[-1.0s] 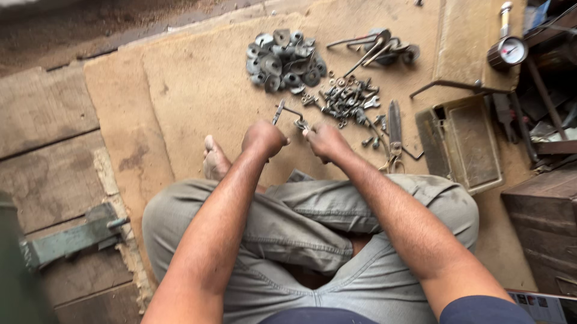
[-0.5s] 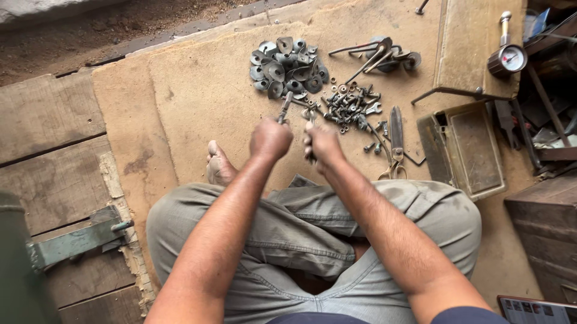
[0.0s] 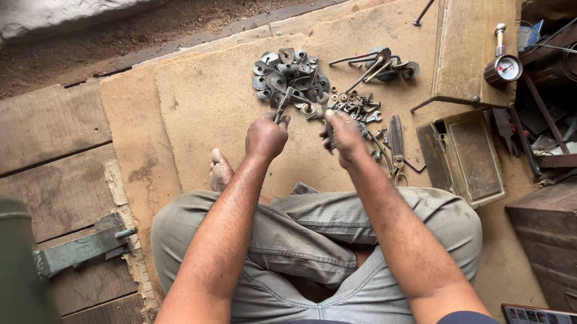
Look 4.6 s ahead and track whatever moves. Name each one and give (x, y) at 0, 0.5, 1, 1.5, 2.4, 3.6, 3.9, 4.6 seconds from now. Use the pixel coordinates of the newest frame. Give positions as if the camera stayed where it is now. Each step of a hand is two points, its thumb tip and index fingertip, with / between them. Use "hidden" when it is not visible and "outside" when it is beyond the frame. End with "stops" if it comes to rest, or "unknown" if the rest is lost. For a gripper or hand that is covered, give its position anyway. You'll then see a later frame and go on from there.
metal pliers: (282, 106) (287, 97) (283, 92) (302, 104) (305, 107) (307, 111) (307, 111) (310, 121)
dark open-ended wrench: (329, 131) (361, 116) (354, 118) (349, 123) (357, 113) (351, 115) (350, 115) (337, 119)
bent hook bolt with washer and nut: (302, 102) (309, 96) (306, 90) (324, 105) (326, 106) (321, 107) (322, 109) (323, 103)
left hand: (287, 117)/(277, 121) (302, 107)/(287, 117) (303, 104)/(289, 116) (317, 120)/(305, 125) (312, 121)/(308, 119) (312, 123)/(305, 124) (312, 125)/(304, 134) (315, 133)/(309, 140)
right hand: (327, 114)/(319, 120) (357, 114)/(357, 111) (351, 115)/(349, 110) (342, 111)/(334, 115) (340, 111)/(342, 103) (334, 118)/(337, 106) (332, 119)/(337, 107) (321, 127)/(326, 114)

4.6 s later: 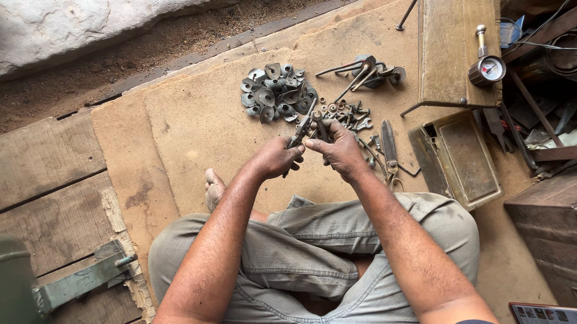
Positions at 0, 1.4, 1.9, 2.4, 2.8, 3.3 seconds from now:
right hand: (307, 142)/(312, 129) (309, 142)/(314, 133) (305, 139)/(312, 139) stops

